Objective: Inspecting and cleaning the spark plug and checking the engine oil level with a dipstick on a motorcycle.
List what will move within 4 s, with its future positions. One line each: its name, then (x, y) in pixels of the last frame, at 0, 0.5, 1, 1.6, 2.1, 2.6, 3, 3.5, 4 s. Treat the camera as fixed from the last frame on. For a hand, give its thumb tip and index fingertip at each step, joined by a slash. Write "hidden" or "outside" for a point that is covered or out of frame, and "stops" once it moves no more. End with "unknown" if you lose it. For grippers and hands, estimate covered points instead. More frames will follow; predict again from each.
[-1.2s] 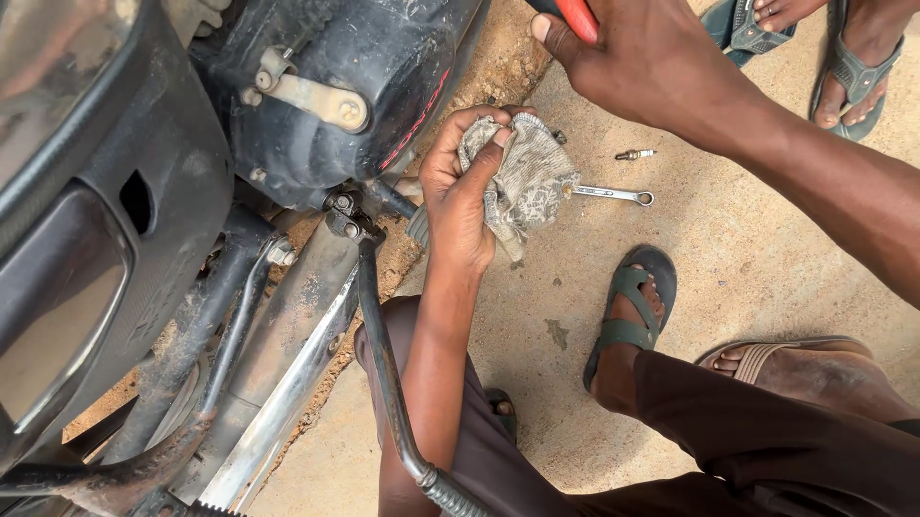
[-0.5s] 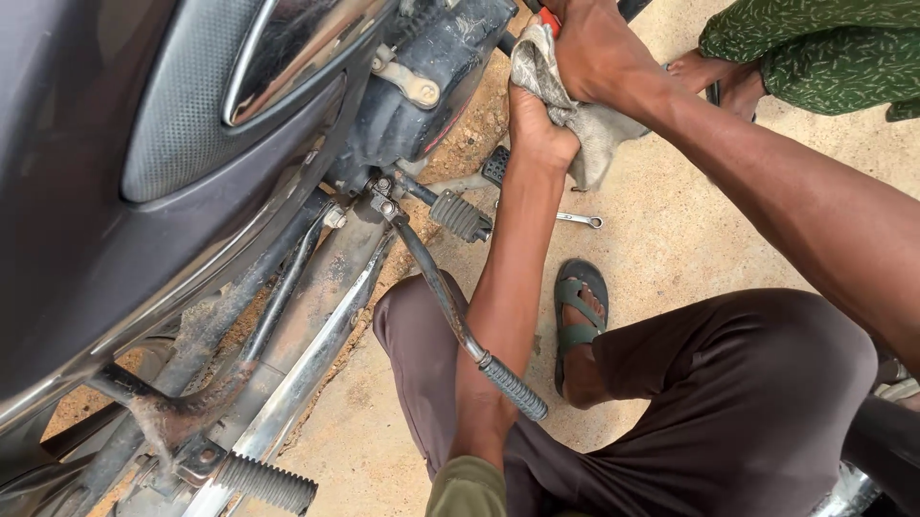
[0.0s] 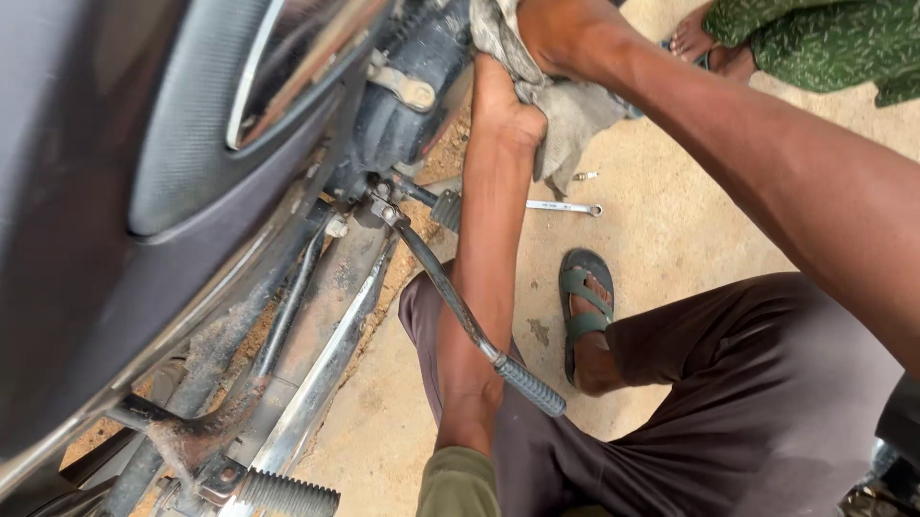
dirty grey rag: (553, 101) (600, 205) (553, 209) (523, 214) (515, 229) (523, 232) (568, 323) (578, 382) (565, 396)
red-handled pliers: (562, 59) (585, 116) hidden hidden (521, 205) stops
left hand: (493, 16)/(530, 3) (577, 143)/(603, 152) (547, 181)/(539, 173) (525, 186)/(524, 190) (508, 196)/(495, 193) (508, 211)/(509, 199) (547, 302)/(544, 283) (556, 363)/(552, 341) (539, 374)/(536, 351)
right hand: (491, 28)/(503, 15) (575, 164)/(582, 133) (552, 178)/(558, 149) unknown

